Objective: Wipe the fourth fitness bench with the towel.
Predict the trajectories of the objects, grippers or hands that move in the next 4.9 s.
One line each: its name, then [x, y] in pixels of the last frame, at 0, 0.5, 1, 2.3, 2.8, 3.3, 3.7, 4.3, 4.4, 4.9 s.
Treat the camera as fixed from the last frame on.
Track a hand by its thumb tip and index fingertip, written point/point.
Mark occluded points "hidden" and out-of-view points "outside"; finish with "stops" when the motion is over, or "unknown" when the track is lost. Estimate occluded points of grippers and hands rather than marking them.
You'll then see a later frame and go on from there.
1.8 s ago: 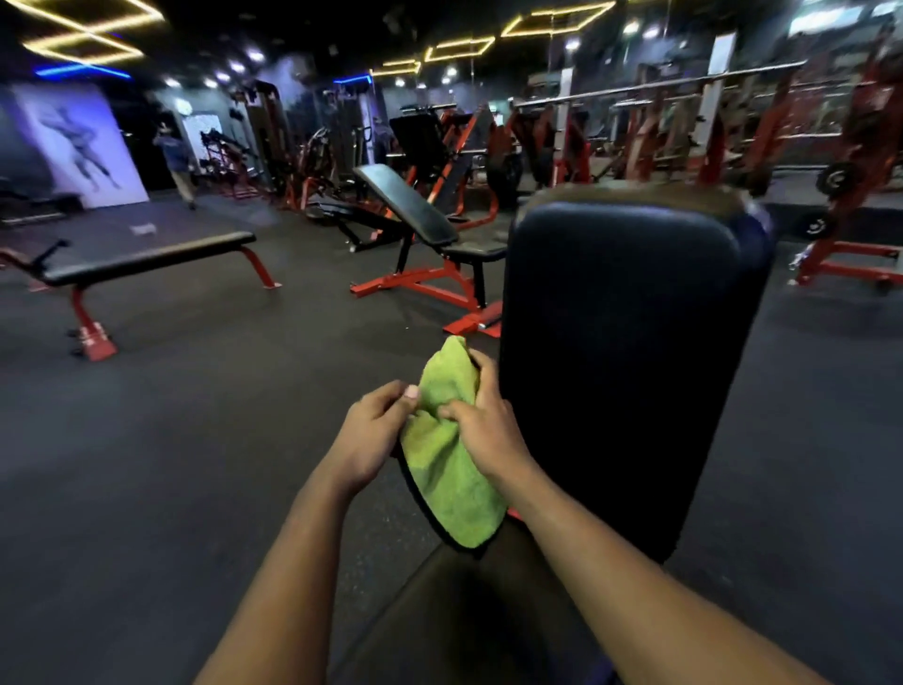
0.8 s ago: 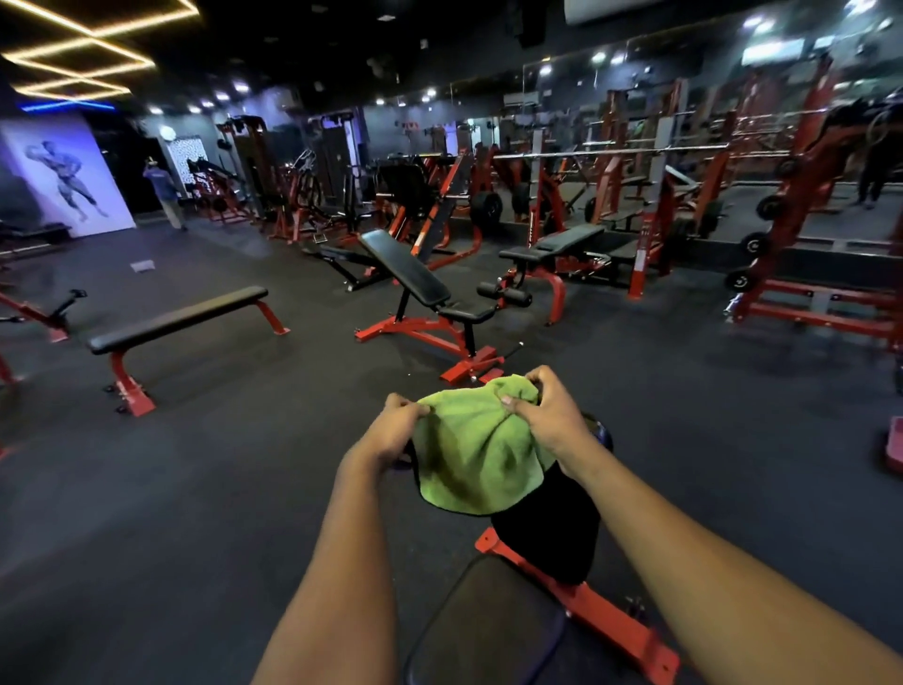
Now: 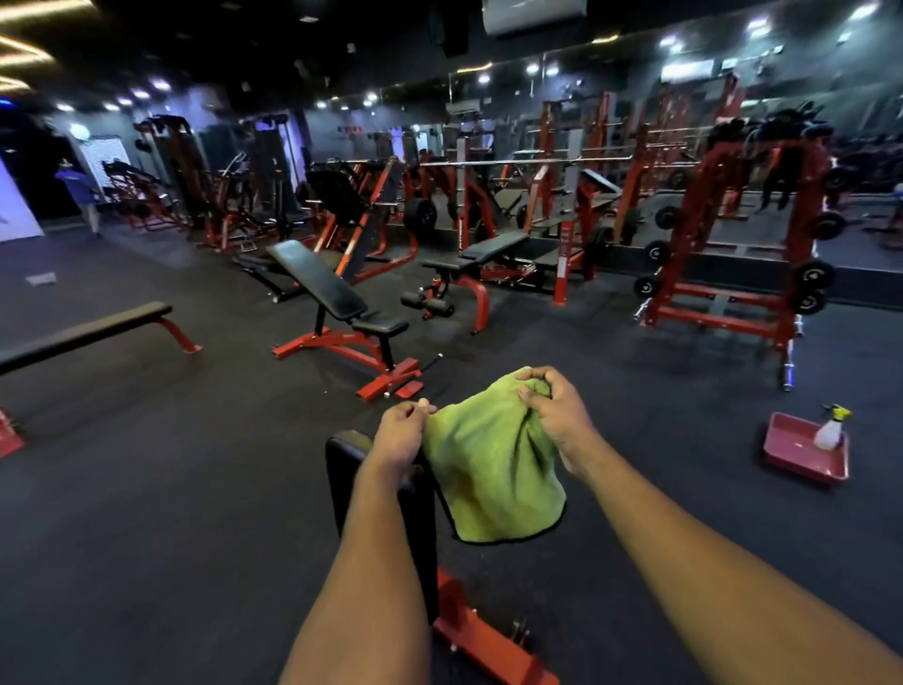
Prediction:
green towel with black trim: [494, 460] [491, 384] [518, 337] [483, 254] [460, 247] [419, 255] [408, 268] [405, 282] [403, 286] [398, 315]
left hand: [425, 402]/[438, 416] [468, 351]/[474, 337] [505, 307]/[505, 301] [471, 247]/[464, 245] [445, 242]/[441, 242] [408, 256]/[404, 258] [403, 272]/[402, 272] [407, 288]/[406, 288] [407, 293]/[406, 293] [383, 328]/[379, 331]
right hand: [521, 392]/[518, 383] [541, 356]/[543, 351] [558, 321]/[557, 316] [496, 240]/[495, 240] [463, 234]/[463, 233] [420, 245]/[420, 244] [403, 262]/[402, 261] [397, 277]/[396, 276] [394, 280]/[392, 279] [393, 317]/[382, 316]

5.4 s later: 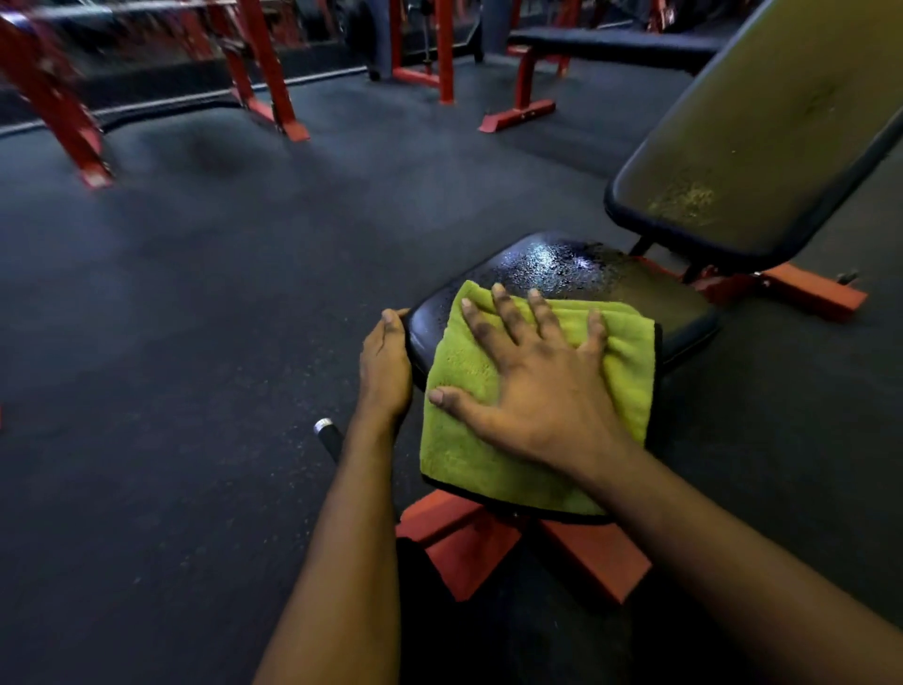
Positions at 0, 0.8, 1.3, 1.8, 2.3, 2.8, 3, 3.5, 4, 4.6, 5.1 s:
green towel with black trim: [536, 401] [535, 391] [555, 374] [581, 356] [612, 350] [641, 319] [653, 326] [648, 303] [653, 303] [606, 266] [596, 253]
left hand: [388, 305]/[421, 311] [397, 308]/[427, 320] [413, 279]/[436, 288] [414, 283]/[435, 286] stops
right hand: [433, 380]/[467, 293] [464, 367]/[459, 314] [492, 340]/[483, 301] [522, 319]/[522, 280] [559, 307]/[564, 268] [601, 263]/[620, 241] [611, 271]/[628, 248] [620, 248]/[635, 243] [618, 248]/[619, 245] [566, 224]/[561, 225] [552, 225]/[541, 223]

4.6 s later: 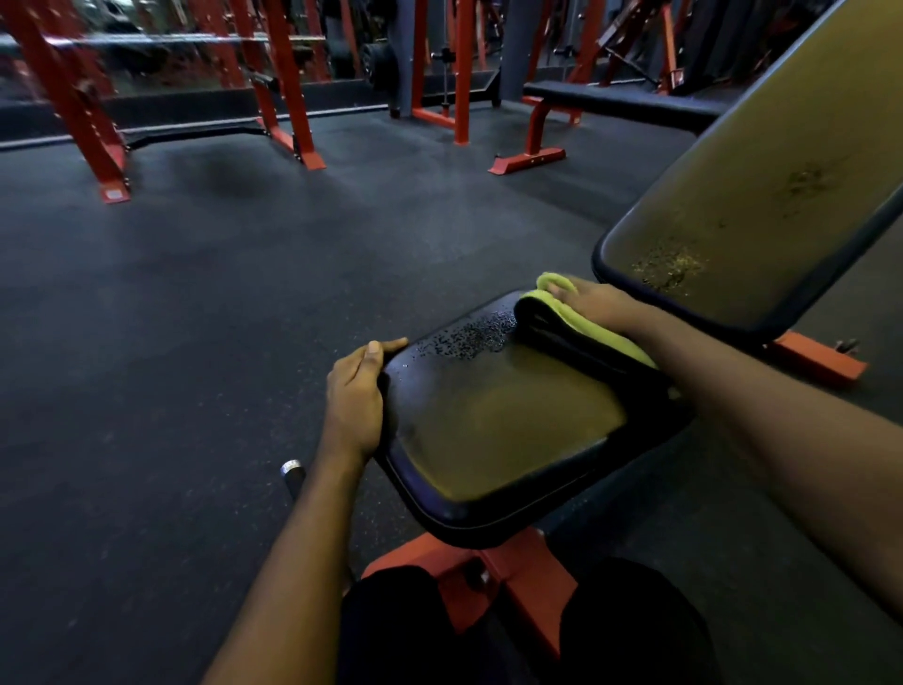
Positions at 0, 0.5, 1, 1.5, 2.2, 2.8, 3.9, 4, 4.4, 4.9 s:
green towel with black trim: [587, 331] [577, 318] [545, 321] [550, 322] [515, 347] [470, 413] [544, 371] [568, 333] [476, 357] [524, 453]
left hand: [372, 343]/[405, 343] [373, 344]/[404, 343] [371, 345]/[404, 345] [372, 345]/[404, 345] [359, 355]/[388, 351] [290, 350]/[328, 368] [367, 331]/[401, 349] [359, 336]/[403, 356] [299, 335]/[346, 349] [340, 310]/[379, 341]
right hand: [547, 287]/[544, 285] [532, 286]/[524, 282] [501, 288]/[496, 281] [508, 290]/[500, 275] [455, 320]/[453, 296] [391, 394]/[373, 362] [492, 332]/[494, 296] [522, 292]/[536, 276] [401, 330]/[414, 312] [456, 405]/[460, 359]

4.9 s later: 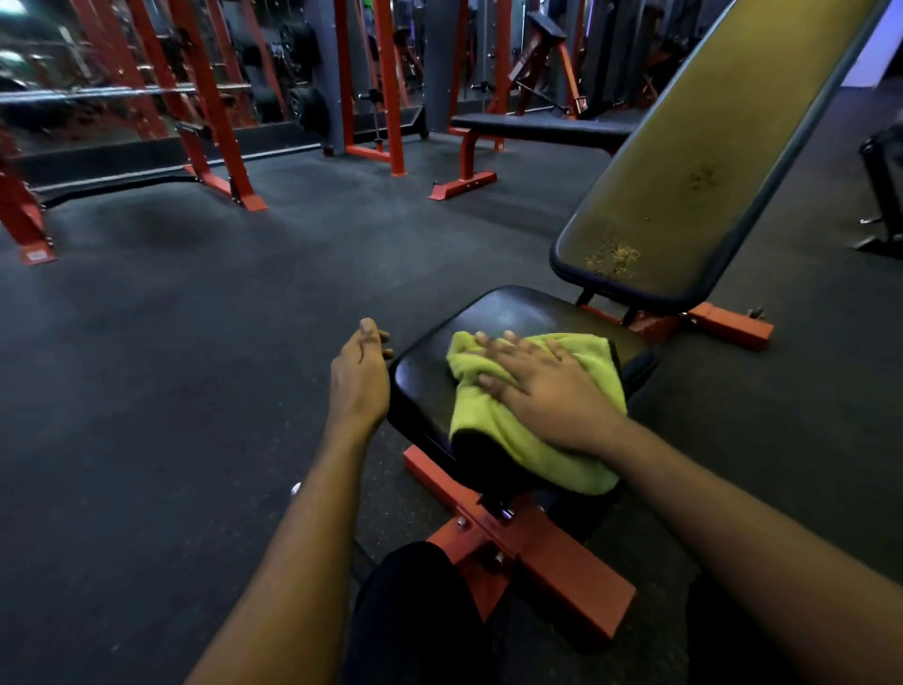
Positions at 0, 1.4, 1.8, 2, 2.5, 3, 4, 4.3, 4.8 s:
green towel with black trim: [536, 407] [552, 313] [538, 342] [580, 329] [544, 341] [491, 336] [519, 438] [594, 393] [618, 382]
left hand: [366, 315]/[395, 340] [391, 323]/[420, 352] [386, 321]/[414, 354] [384, 322]/[416, 357] [378, 322]/[409, 353] [322, 335]/[359, 354] [407, 325]/[412, 349] stops
right hand: [477, 377]/[469, 343] [506, 278]/[533, 298] [477, 335]/[479, 308] [541, 295]/[548, 289] [490, 329]/[485, 308] [417, 328]/[423, 314] [507, 402]/[577, 376] [603, 353]/[648, 339] [610, 323]/[630, 318]

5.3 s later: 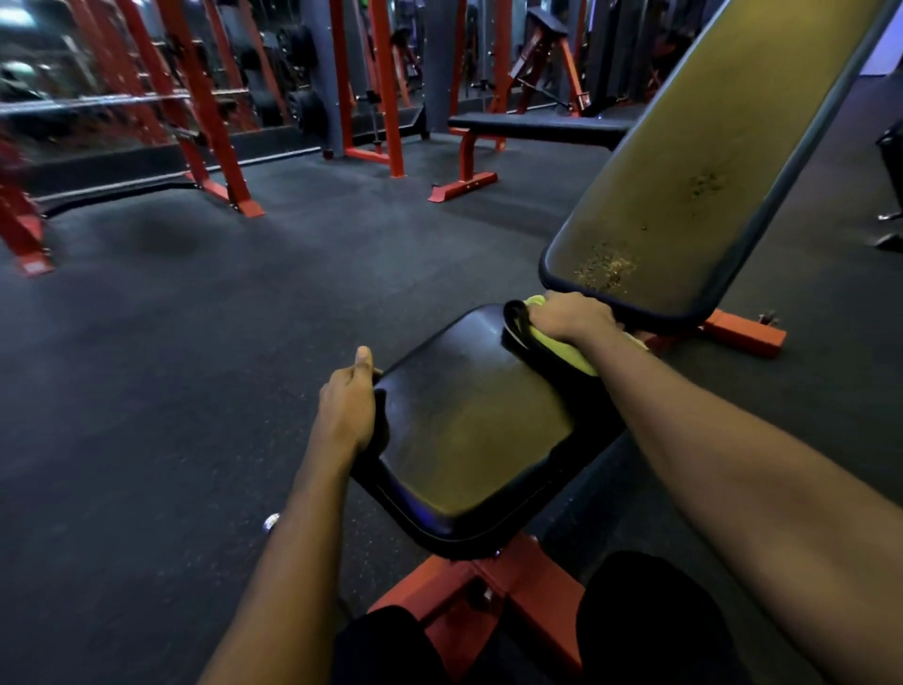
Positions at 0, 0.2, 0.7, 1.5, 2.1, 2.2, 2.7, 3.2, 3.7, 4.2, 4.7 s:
green towel with black trim: [559, 346] [537, 334] [511, 320] [470, 332] [416, 449] [436, 475] [449, 480] [596, 378] [667, 306] [677, 262] [621, 268]
left hand: [358, 348]/[385, 376] [358, 349]/[387, 378] [352, 346]/[388, 377] [285, 373]/[334, 406] [187, 385]/[262, 413] [202, 378]/[273, 409] [280, 368]/[327, 394] [357, 368]/[373, 388] [486, 289]/[473, 314] [525, 280]/[494, 298] [522, 286]/[501, 300]
right hand: [529, 300]/[545, 300] [510, 297]/[518, 301] [472, 293]/[484, 298] [415, 323]/[431, 326] [327, 530]/[310, 480] [356, 545]/[327, 492] [350, 519]/[332, 452] [546, 342]/[558, 328] [675, 255]/[683, 224] [602, 277]/[593, 240] [568, 300]/[548, 270]

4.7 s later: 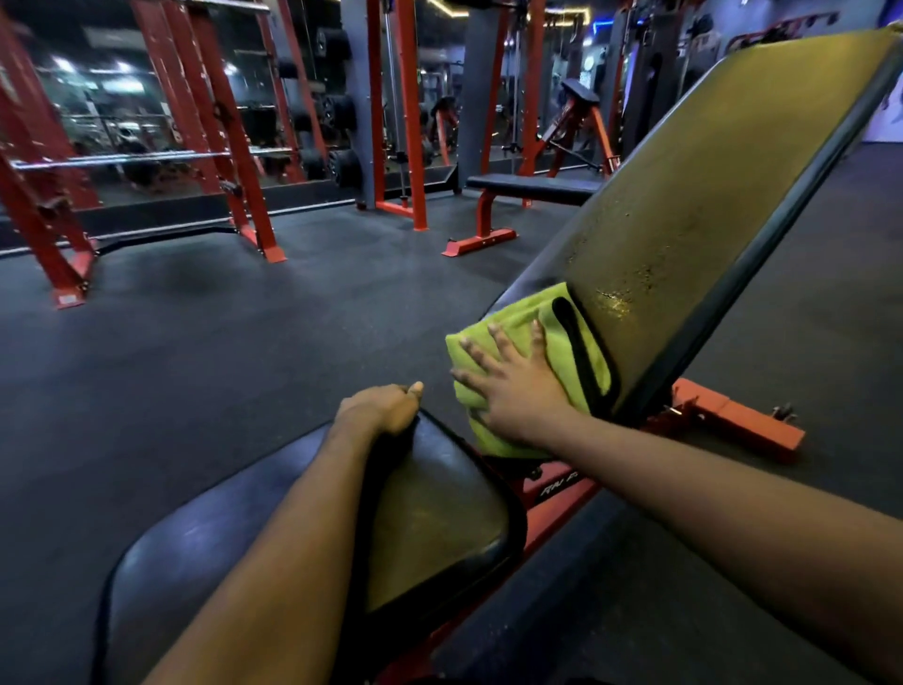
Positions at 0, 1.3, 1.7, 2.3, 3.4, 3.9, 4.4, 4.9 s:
green towel with black trim: [533, 370] [564, 377] [622, 310] [552, 297] [669, 298] [651, 285] [593, 248] [600, 241]
left hand: [417, 383]/[405, 392] [461, 305]/[476, 337] [463, 305]/[477, 347] [430, 306]/[444, 326] [500, 282]/[506, 300] [494, 269]/[509, 288] [501, 258]/[503, 300] [496, 262]/[504, 303]
right hand: [466, 404]/[453, 365] [498, 374]/[502, 343] [554, 283]/[566, 258] [491, 283]/[502, 267] [614, 259]/[625, 232] [583, 294]/[564, 263] [530, 258]/[523, 240] [540, 254]/[534, 233]

